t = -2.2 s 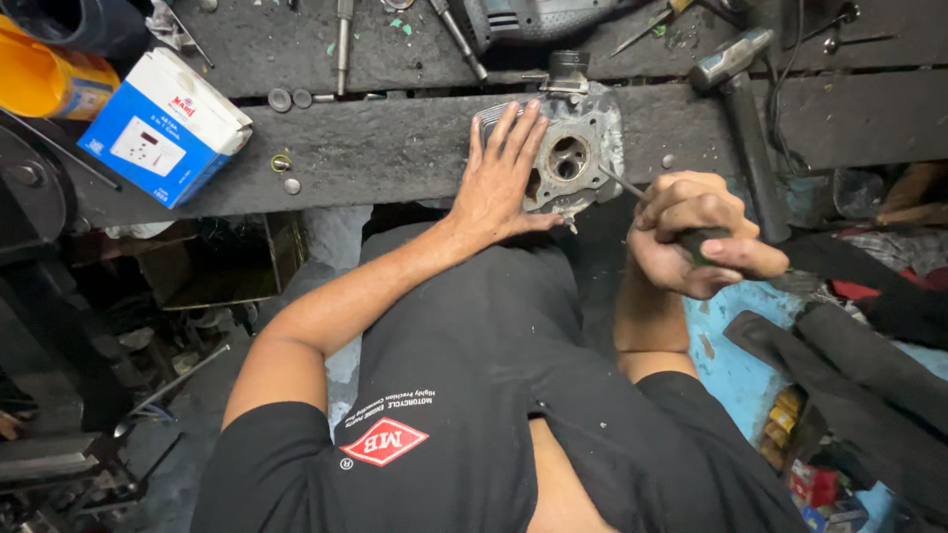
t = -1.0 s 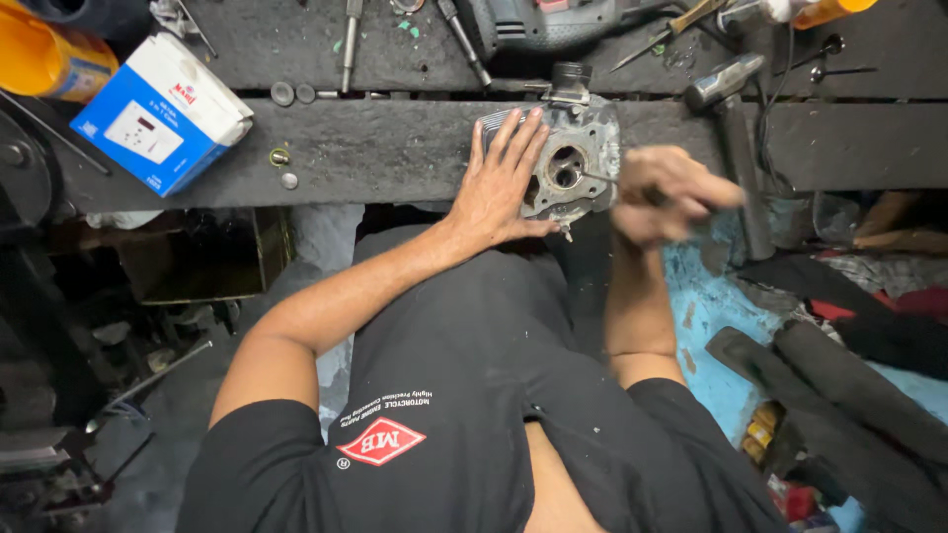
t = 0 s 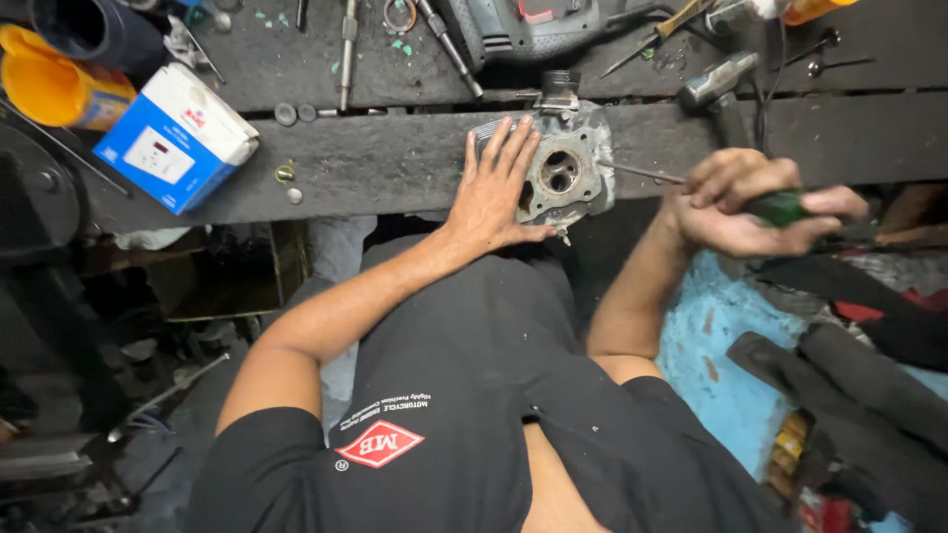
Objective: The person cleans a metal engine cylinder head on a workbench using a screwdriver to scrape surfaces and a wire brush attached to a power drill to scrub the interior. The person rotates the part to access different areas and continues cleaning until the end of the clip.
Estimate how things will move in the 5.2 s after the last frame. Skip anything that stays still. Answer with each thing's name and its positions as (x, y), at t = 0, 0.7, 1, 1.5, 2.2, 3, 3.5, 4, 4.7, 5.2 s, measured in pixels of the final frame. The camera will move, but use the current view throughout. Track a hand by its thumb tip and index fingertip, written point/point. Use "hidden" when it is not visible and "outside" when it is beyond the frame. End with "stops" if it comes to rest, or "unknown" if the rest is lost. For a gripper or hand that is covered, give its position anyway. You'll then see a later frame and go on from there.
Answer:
green-handled screwdriver: (678, 181) (668, 183) (619, 184) (638, 200) (612, 186) (638, 186) (619, 187) (650, 178) (618, 155) (608, 147)
right hand: (798, 222)/(778, 189) (783, 228)/(759, 205) (757, 201)/(731, 175) (738, 233)/(714, 215) (734, 218)/(714, 197) (785, 245)/(762, 234) (739, 196)/(713, 185) (755, 219)/(735, 202) (766, 147)/(753, 134) (697, 122)/(686, 116)

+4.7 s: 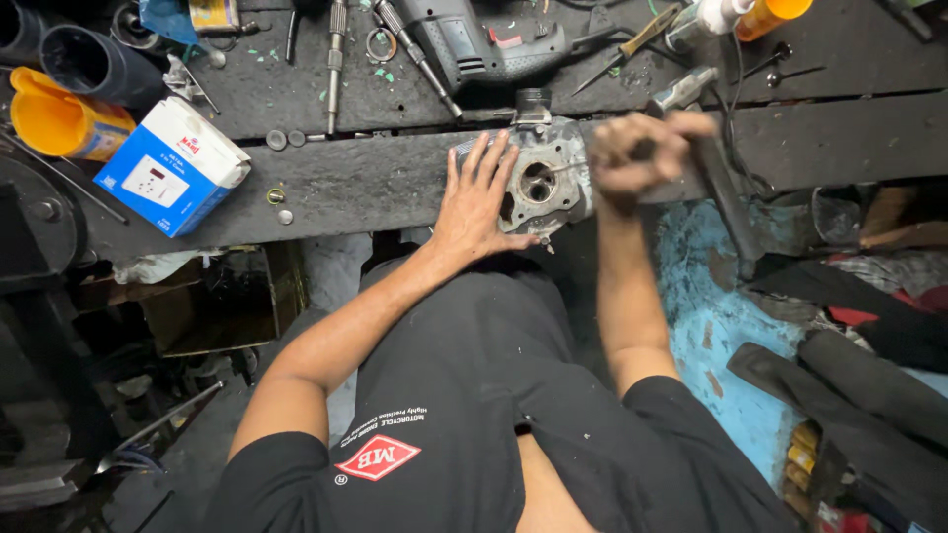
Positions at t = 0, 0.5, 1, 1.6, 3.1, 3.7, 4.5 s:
metal engine cylinder head: (533, 178) (532, 179) (531, 172) (527, 187) (607, 188) (592, 197) (594, 194)
green-handled screwdriver: (590, 161) (577, 155) (570, 168) (667, 227) (728, 207) (722, 200) (706, 197)
left hand: (533, 245)/(512, 148) (533, 244)/(513, 144) (533, 241)/(515, 141) (502, 256)/(501, 181) (607, 266)/(618, 162) (610, 268)/(628, 157) (613, 268)/(634, 157)
right hand: (726, 146)/(713, 134) (657, 125)/(648, 121) (658, 203)/(638, 182) (817, 244)/(781, 219) (860, 281)/(759, 253) (849, 293)/(756, 252) (815, 248)/(734, 222)

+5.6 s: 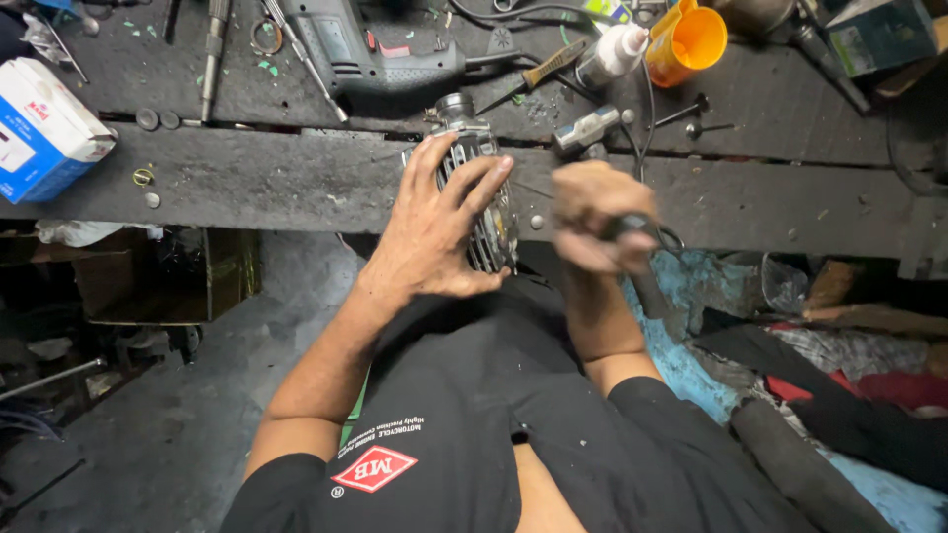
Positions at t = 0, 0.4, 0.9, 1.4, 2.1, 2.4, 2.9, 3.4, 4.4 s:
metal engine cylinder head: (474, 195) (476, 194) (470, 193) (464, 196) (466, 192) (465, 190) (464, 189) (464, 190) (451, 182)
green-handled screwdriver: (555, 198) (578, 206) (562, 207) (524, 201) (534, 202) (578, 223) (520, 192) (574, 173) (506, 162)
left hand: (498, 275)/(508, 158) (497, 276)/(505, 162) (495, 274)/(504, 161) (498, 275)/(508, 159) (501, 274)/(512, 162) (502, 270)/(508, 159) (490, 273)/(499, 161) (483, 270)/(486, 174) (445, 255)/(413, 194)
right hand: (654, 259)/(595, 231) (681, 286)/(612, 249) (651, 308)/(596, 258) (629, 308)/(578, 257) (646, 304)/(590, 256) (672, 336)/(602, 281) (616, 265)/(570, 234) (722, 171)/(639, 180) (632, 136)/(562, 169)

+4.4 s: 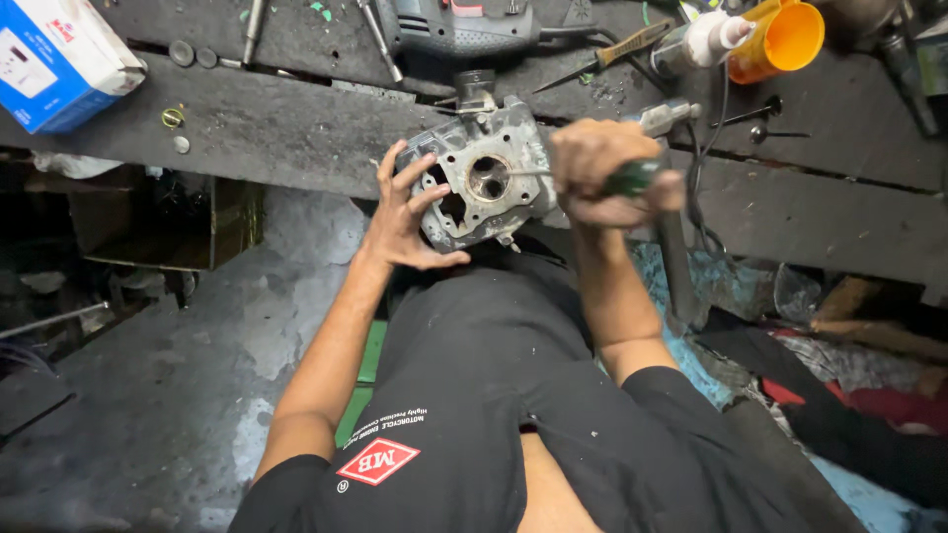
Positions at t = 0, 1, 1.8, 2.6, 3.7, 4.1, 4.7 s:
metal engine cylinder head: (483, 175) (493, 172) (488, 167) (502, 168) (475, 139) (476, 135) (484, 124)
green-handled screwdriver: (552, 173) (521, 141) (541, 130) (557, 200) (444, 226) (427, 218) (459, 176)
left hand: (464, 247)/(443, 184) (456, 192)/(447, 162) (450, 183)/(451, 129) (467, 186)/(472, 162) (445, 169)/(458, 122) (445, 166)/(462, 122) (455, 160)/(472, 132)
right hand: (693, 171)/(609, 189) (603, 81)/(555, 122) (640, 106)/(577, 134) (650, 235)/(600, 239) (396, 288)/(429, 298) (379, 258)/(395, 260) (449, 222)/(480, 244)

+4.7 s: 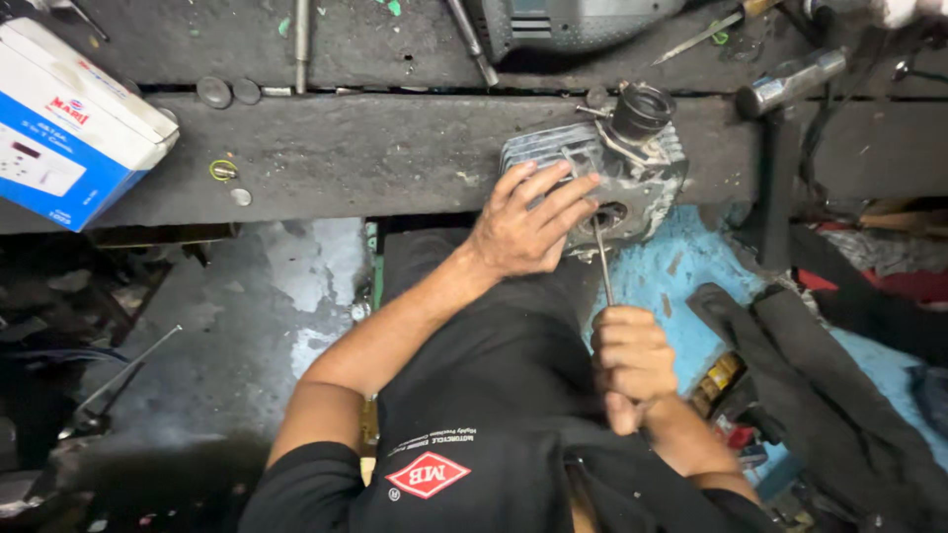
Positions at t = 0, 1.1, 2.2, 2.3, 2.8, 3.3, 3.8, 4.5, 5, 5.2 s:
metal engine cylinder head: (604, 181) (615, 250) (609, 259) (611, 259) (609, 266) (608, 262) (607, 263) (612, 251) stops
green-handled screwdriver: (609, 299) (686, 353) (785, 353) (786, 369) (670, 338) (681, 323) (657, 317) (687, 304) (676, 320) (682, 344)
left hand: (564, 218)/(592, 195) (577, 252)/(594, 210) (577, 238)/(577, 222) (576, 238)/(576, 223) (578, 239)/(568, 214) (578, 238)/(569, 218) stops
right hand: (628, 396)/(638, 381) (741, 435)/(712, 400) (900, 400)/(886, 383) (911, 426)/(881, 402) (821, 352)/(783, 329) (772, 325)/(755, 321) (769, 307)/(758, 302) (766, 305)/(739, 302) (743, 310)/(726, 296) (775, 381)/(750, 326)

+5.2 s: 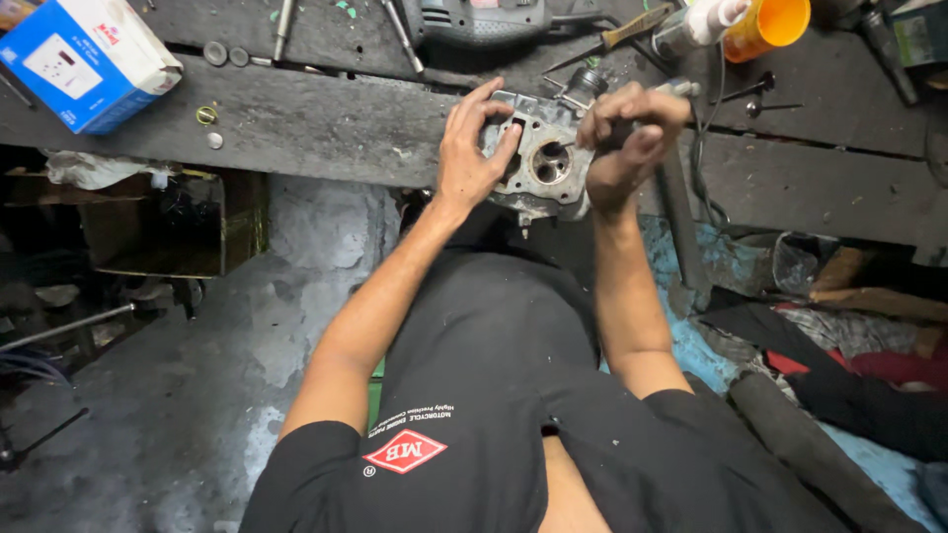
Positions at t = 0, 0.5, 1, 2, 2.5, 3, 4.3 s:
green-handled screwdriver: (582, 144) (602, 151) (596, 157) (606, 166) (580, 155) (631, 145) (584, 167)
right hand: (660, 149)/(638, 122) (703, 182)/(669, 159) (706, 188)/(675, 167) (711, 194)/(679, 169) (689, 137)/(659, 136) (737, 129)/(691, 121) (658, 146)/(633, 169)

